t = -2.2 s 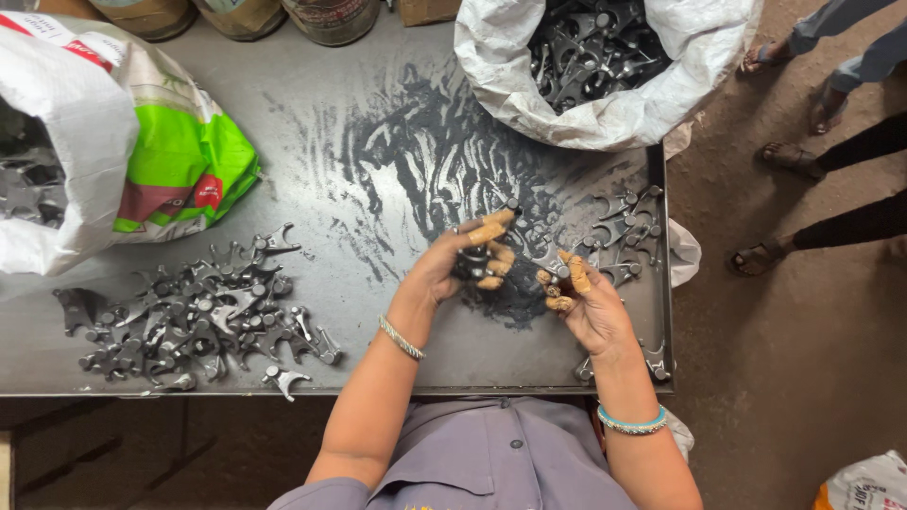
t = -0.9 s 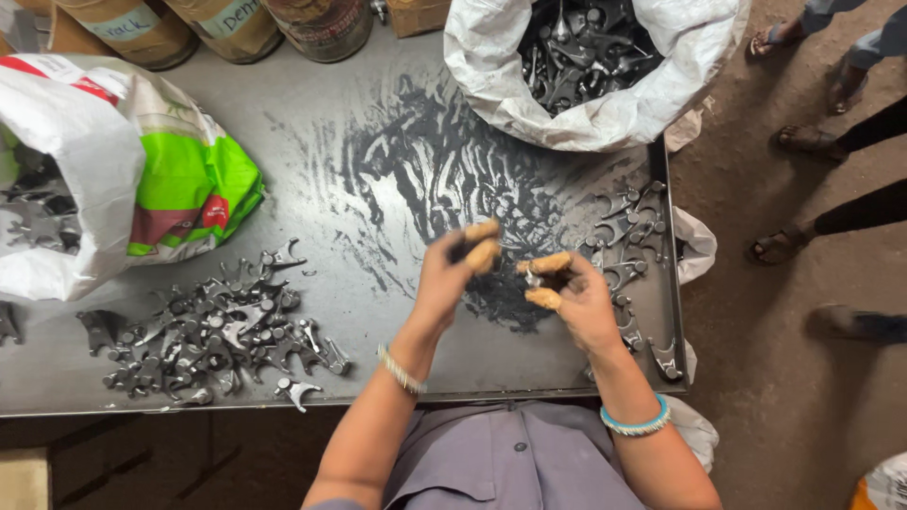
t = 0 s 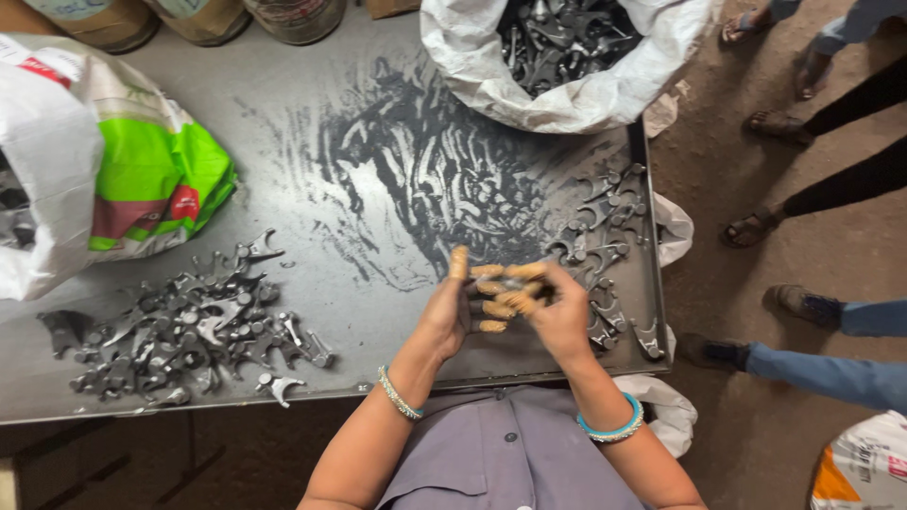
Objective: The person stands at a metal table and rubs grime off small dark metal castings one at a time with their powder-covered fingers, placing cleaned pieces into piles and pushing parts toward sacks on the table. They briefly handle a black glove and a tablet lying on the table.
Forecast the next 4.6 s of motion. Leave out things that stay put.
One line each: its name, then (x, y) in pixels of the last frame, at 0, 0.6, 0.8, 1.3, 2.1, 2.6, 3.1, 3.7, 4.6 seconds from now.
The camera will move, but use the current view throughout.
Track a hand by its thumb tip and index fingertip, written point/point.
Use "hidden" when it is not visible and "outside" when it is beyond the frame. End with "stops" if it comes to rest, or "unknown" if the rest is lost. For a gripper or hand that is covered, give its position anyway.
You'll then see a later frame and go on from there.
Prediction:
handful of dark metal castings: (471, 299) (441, 280) (442, 283) (454, 285) (475, 299) (481, 305) (441, 279) (462, 284) (435, 267)
small forked metal casting: hidden (544, 237) (543, 223) (538, 235) (506, 287) (504, 279) hidden hidden hidden
small forked metal casting: hidden hidden hidden hidden hidden hidden (564, 240) (583, 240) (434, 260)
left hand: (460, 257)/(496, 275) (445, 248)/(460, 241) (450, 252)/(460, 245) (459, 257)/(468, 250) (488, 275)/(492, 269) (485, 276)/(491, 285) (420, 236)/(456, 257) (449, 240)/(479, 262) (413, 222)/(456, 222)
right hand: (506, 291)/(522, 275) (534, 251)/(538, 228) (539, 237)/(551, 207) (532, 238)/(519, 221) (515, 301)/(531, 258) (530, 274)/(521, 268) (535, 249)/(569, 219) (596, 241)/(583, 228) (530, 272)/(549, 256)

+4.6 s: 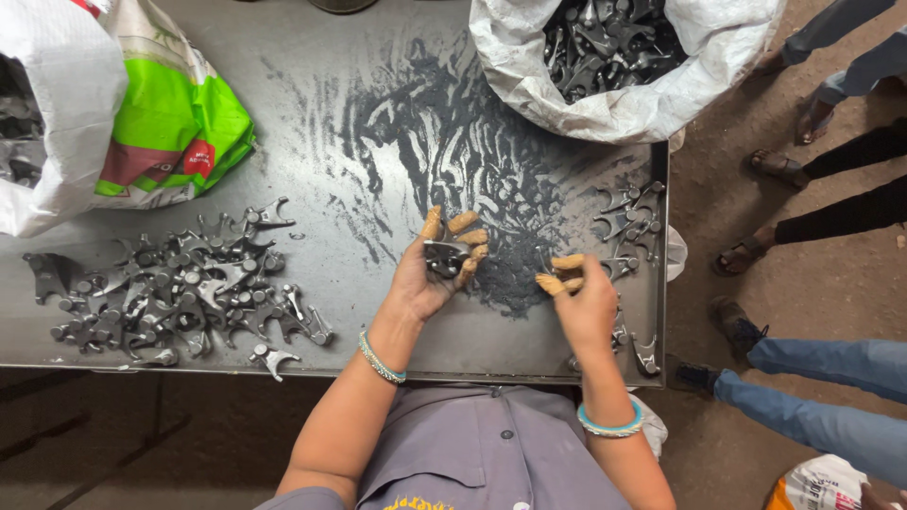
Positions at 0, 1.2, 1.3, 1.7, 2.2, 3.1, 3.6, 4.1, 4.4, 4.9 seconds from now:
handful of dark metal castings: (445, 259) (570, 85) (606, 11) hidden hidden hidden hidden hidden hidden hidden
small forked metal casting: hidden hidden hidden (562, 281) (553, 277) (479, 291) (457, 270) (461, 262) (501, 209) (560, 65)
left hand: (430, 211)/(472, 217) (529, 38)/(583, 50) outside (519, 167)/(523, 143) (500, 270)/(500, 236) (478, 249)/(499, 267) (459, 232)/(476, 245) (466, 231)/(482, 236) (504, 170)/(521, 184) (582, 64)/(579, 36)
right hand: (537, 276)/(558, 263) (550, 301)/(567, 271) (547, 301)/(555, 278) (548, 303)/(571, 271) (569, 279)/(567, 257) (524, 308)/(534, 283) (580, 297)/(603, 277) (728, 404)/(751, 393) (654, 465)/(685, 473) (611, 294)/(623, 275)

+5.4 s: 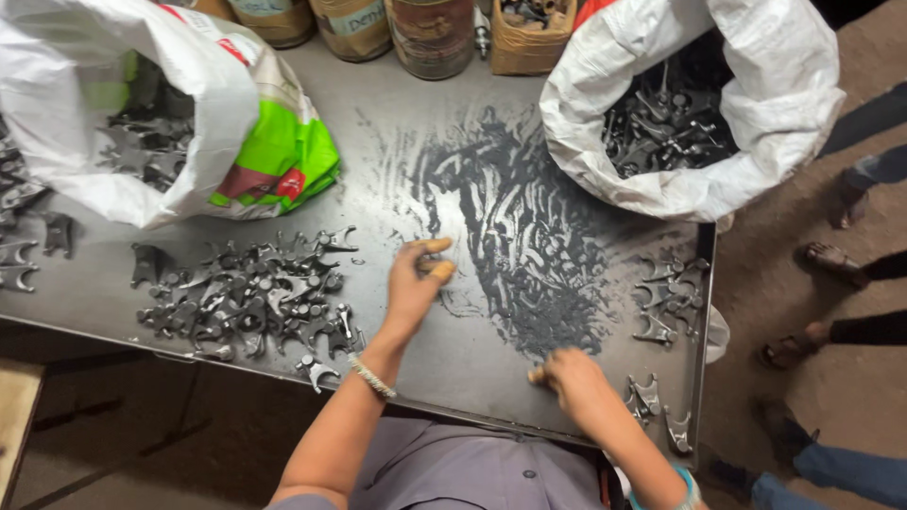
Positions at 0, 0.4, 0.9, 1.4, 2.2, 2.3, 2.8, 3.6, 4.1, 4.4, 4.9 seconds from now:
small dark wiping rag: (547, 375) (532, 223) (478, 277) (483, 234) (493, 163) (492, 167) (488, 200) (480, 252) (559, 291) (576, 350) (565, 246)
left hand: (452, 265)/(448, 243) (425, 244)/(414, 223) (407, 214)/(400, 196) (377, 209)/(384, 199) (347, 195)/(370, 189) (334, 193)/(361, 187) (313, 199)/(342, 189) (371, 193)/(384, 181) (412, 207)/(432, 206) (446, 208)/(470, 215) (429, 211)/(457, 220)
right hand: (550, 381)/(540, 377) (535, 234)/(520, 223) (482, 285)/(473, 283) (436, 343)/(426, 338) (488, 170)/(475, 166) (502, 163)/(488, 154) (501, 139)/(494, 122) (491, 251)/(487, 249) (556, 293)/(558, 286) (583, 352)/(564, 346) (569, 249)/(555, 247)

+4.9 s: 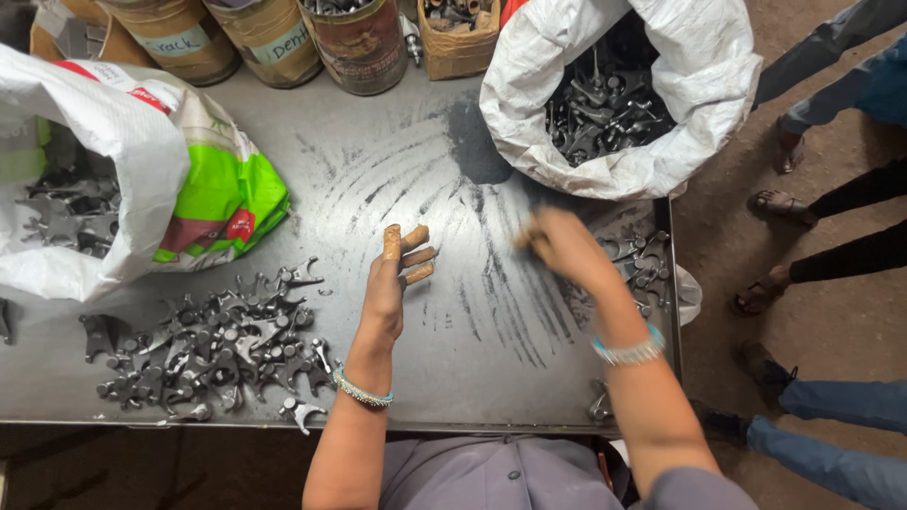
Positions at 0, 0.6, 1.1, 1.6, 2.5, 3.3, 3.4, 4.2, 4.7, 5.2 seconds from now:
small dark wiping rag: (533, 239) (529, 215) (518, 360) (463, 157) (388, 187) hidden hidden hidden hidden hidden
pile of forked metal castings: (215, 350) (215, 350) (215, 350) (215, 350) (215, 350) (215, 350) (215, 350) (199, 355) (229, 339) (216, 327)
left hand: (392, 231)/(423, 232) (428, 229)/(454, 231) (444, 349)/(426, 288) (458, 197)/(435, 164) (243, 205)/(302, 177) (395, 256)/(443, 238) (420, 273)/(461, 254) (330, 317)/(298, 296) (271, 356)/(194, 305) (210, 350)/(151, 307)
right hand: (537, 242)/(523, 242) (534, 217)/(522, 218) (533, 359)/(512, 360) (473, 167)/(455, 156) (396, 188)/(375, 184) (506, 296)/(508, 270) (523, 294)/(527, 270) (393, 372)/(384, 303) (326, 395)/(301, 319) (273, 384)/(256, 332)

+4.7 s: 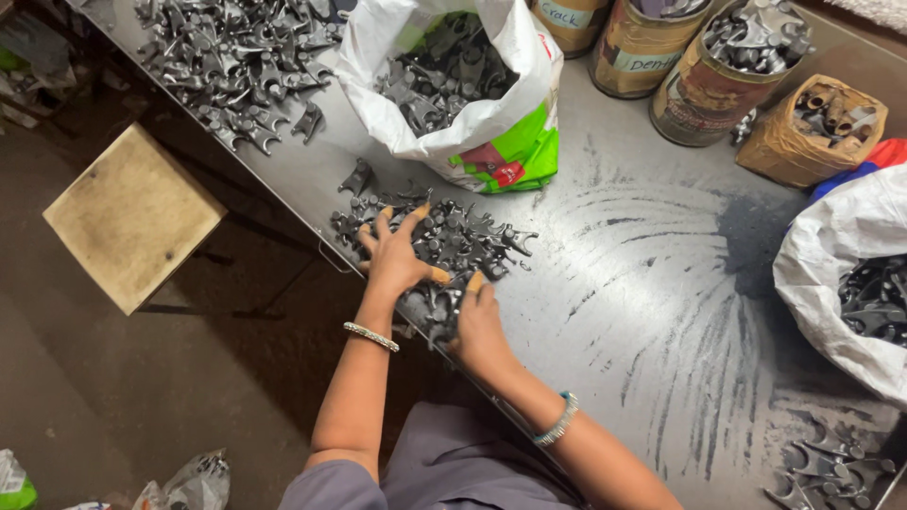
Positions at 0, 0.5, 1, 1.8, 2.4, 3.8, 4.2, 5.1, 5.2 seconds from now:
pile of forked metal castings: (432, 252) (425, 236) (420, 236) (423, 212) (405, 230) stops
left hand: (448, 287)/(428, 211) (404, 248)/(393, 190) (406, 248)/(395, 190) (436, 203)/(421, 166) (624, 411)/(599, 349) (590, 377)/(573, 328) (621, 451)/(633, 423) (636, 419)/(644, 402) (636, 419)/(644, 402)
right hand: (451, 346)/(480, 277) (430, 308)/(447, 261) (469, 275)/(503, 212) (547, 377)/(592, 320) (650, 412)/(638, 377) (654, 380)/(629, 360) (536, 373)/(535, 351) (525, 359)/(505, 359) (524, 361)/(504, 361)

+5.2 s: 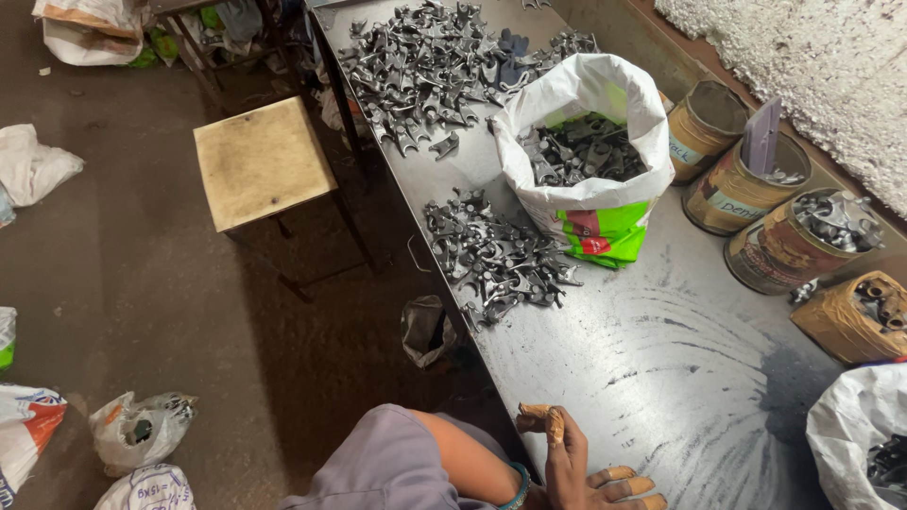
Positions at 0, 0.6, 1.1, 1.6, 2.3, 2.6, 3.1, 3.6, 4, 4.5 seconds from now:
brown tin labelled Dent: (741, 188) (741, 188) (741, 188) (741, 188) (741, 188) (741, 188) (741, 188) (741, 188) (749, 191) (708, 227)
purple tablet: (761, 137) (761, 137) (761, 137) (761, 137) (761, 137) (761, 137) (761, 137) (761, 137) (763, 143) (711, 206)
small taped cardboard box of parts: (859, 319) (859, 319) (859, 319) (859, 319) (871, 327) (872, 327) (873, 333) (876, 325) stops
left hand: outside outside outside (717, 423)/(724, 406) (836, 339)/(856, 310) (838, 332)/(863, 308) (821, 339)/(839, 327) (808, 304)/(816, 287) (745, 205)/(758, 176) (693, 267)/(693, 260)
right hand: (551, 417)/(530, 411) (544, 430)/(535, 412) (553, 453)/(558, 432) outside/(645, 507) outside outside outside/(622, 504) (651, 505)/(630, 493) (640, 505)/(623, 490) (706, 363)/(720, 354)

